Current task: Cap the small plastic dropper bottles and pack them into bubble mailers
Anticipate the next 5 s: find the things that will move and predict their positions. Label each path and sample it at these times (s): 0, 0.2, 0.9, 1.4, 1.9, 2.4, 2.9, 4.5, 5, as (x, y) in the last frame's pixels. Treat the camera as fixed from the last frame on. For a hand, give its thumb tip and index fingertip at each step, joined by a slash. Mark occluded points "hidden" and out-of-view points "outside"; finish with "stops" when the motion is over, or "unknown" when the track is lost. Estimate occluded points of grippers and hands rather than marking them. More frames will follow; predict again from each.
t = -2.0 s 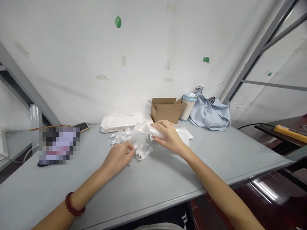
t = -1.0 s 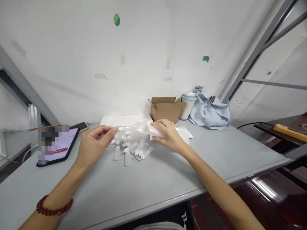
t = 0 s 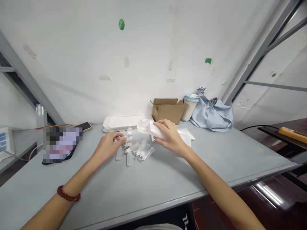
white bubble mailer: (166, 134) (165, 133) (165, 136) (158, 148) (154, 144) (160, 144) (163, 146) (168, 130) (166, 130)
white bubble mailer: (184, 133) (184, 133) (184, 133) (184, 133) (184, 133) (184, 133) (184, 133) (169, 135) (168, 134)
small clear dropper bottle: hidden (121, 136) (122, 129) hidden hidden hidden hidden hidden hidden
left hand: (125, 136)/(123, 137) (124, 136)/(124, 138) (116, 128)/(115, 132) (137, 148)/(139, 151) (132, 138)/(131, 138) (134, 145)/(141, 136) (134, 145)/(140, 142) (159, 131)/(156, 129) unknown
right hand: (155, 137)/(152, 125) (155, 137)/(151, 126) (154, 140)/(149, 127) (146, 155)/(137, 143) (147, 149)/(141, 134) (150, 145)/(142, 136) (146, 146)/(141, 145) (176, 123)/(183, 121) (175, 123)/(181, 125)

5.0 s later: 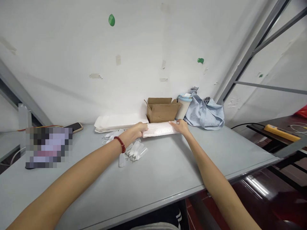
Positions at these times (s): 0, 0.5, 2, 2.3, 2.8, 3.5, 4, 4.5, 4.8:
white bubble mailer: (121, 120) (121, 121) (135, 136) (132, 135) (132, 138) (145, 143) (151, 136) (151, 139) (148, 144)
small clear dropper bottle: hidden hidden hidden hidden hidden hidden hidden (110, 125) (123, 131)
right hand: (169, 122)/(175, 124) (167, 122)/(173, 119) (140, 154)/(141, 125) (140, 154)/(141, 125) (143, 154)/(137, 132) (142, 151)/(136, 139) (148, 141)/(144, 130) (147, 145)/(141, 133) (142, 148)/(137, 135)

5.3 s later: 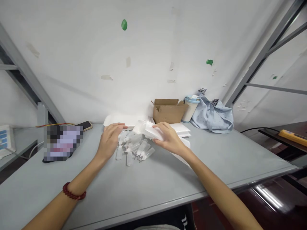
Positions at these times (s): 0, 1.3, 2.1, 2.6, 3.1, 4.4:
white bubble mailer: (164, 137) (160, 145) (167, 135) (166, 136) (163, 141) (162, 146)
small clear dropper bottle: hidden hidden hidden (122, 126) (134, 134) hidden
left hand: (124, 127)/(129, 130) (137, 140)/(139, 142) (146, 147)/(144, 146) (120, 126)/(117, 126) (132, 134)/(132, 137) (137, 141)/(137, 155)
right hand: (155, 140)/(152, 129) (151, 150)/(144, 139) (157, 138)/(153, 128) (157, 140)/(152, 130) (153, 146)/(146, 135) (149, 151)/(142, 140)

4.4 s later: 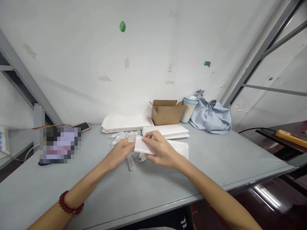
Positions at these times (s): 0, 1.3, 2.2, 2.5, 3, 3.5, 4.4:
white bubble mailer: (161, 148) (153, 148) (163, 149) (163, 149) (164, 149) (164, 136) (164, 130)
left hand: (135, 143)/(135, 156) (129, 135)/(130, 130) (135, 147)/(143, 141) (138, 150)/(142, 145) (142, 152)/(142, 150) (145, 131)/(139, 140) (133, 127)/(132, 125)
right hand: (148, 153)/(141, 141) (145, 149)/(138, 141) (148, 147)/(142, 145) (151, 148)/(141, 138) (150, 148)/(145, 151) (158, 127)/(164, 114) (174, 130)/(168, 127)

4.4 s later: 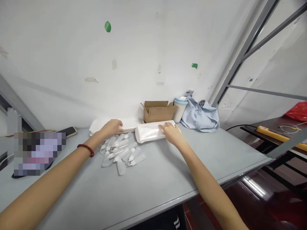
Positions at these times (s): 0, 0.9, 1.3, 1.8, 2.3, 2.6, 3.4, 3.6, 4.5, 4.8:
white bubble mailer: (155, 132) (162, 142) (164, 146) (167, 146) stops
white bubble mailer: (117, 125) (116, 125) (111, 118) (122, 133) (130, 141) (139, 148) (158, 135) (159, 133) (147, 142) (149, 141)
small clear dropper bottle: hidden hidden hidden hidden hidden hidden hidden hidden (122, 135) (127, 139)
small clear dropper bottle: (138, 159) (138, 159) (138, 159) (138, 159) (138, 159) (138, 159) (138, 159) (137, 169) (123, 195) (123, 195)
left hand: (124, 129)/(123, 128) (118, 129)/(122, 127) (110, 121)/(115, 120) (129, 145)/(135, 142) (114, 140)/(116, 137) (125, 153)/(126, 153) (129, 151)/(128, 152) (133, 170)/(139, 168) (120, 138)/(115, 135) (122, 141)/(128, 139)
right hand: (165, 131)/(160, 128) (159, 153)/(151, 133) (162, 151)/(152, 143) (146, 140)/(138, 135) (139, 154)/(134, 131) (134, 164)/(128, 137) (153, 133)/(149, 123) (156, 130)/(153, 120) (141, 146)/(138, 134) (141, 145)/(137, 134)

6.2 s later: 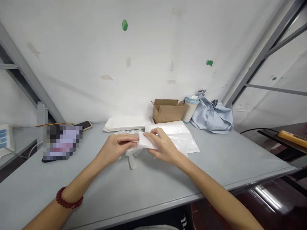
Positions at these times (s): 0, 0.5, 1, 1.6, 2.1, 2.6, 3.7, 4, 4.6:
white bubble mailer: (162, 142) (168, 134) (166, 137) (167, 143) (166, 144) (168, 153) (167, 145) (162, 150) (161, 155)
small clear dropper bottle: hidden hidden (123, 126) (137, 135) hidden hidden hidden hidden hidden
small clear dropper bottle: hidden hidden hidden hidden hidden hidden (130, 130) (137, 144) hidden
left hand: (137, 143)/(139, 144) (135, 141)/(135, 139) (124, 128)/(115, 123) (134, 137)/(132, 137) (132, 144)/(136, 142) (140, 150)/(145, 154) (124, 129)/(125, 131) (138, 145)/(141, 146) (138, 145)/(139, 145)
right hand: (149, 148)/(143, 136) (157, 136)/(153, 125) (154, 139)/(150, 127) (150, 145)/(146, 131) (149, 147)/(144, 135) (145, 154)/(139, 145) (159, 149)/(154, 138) (152, 156)/(144, 142) (151, 139)/(150, 145)

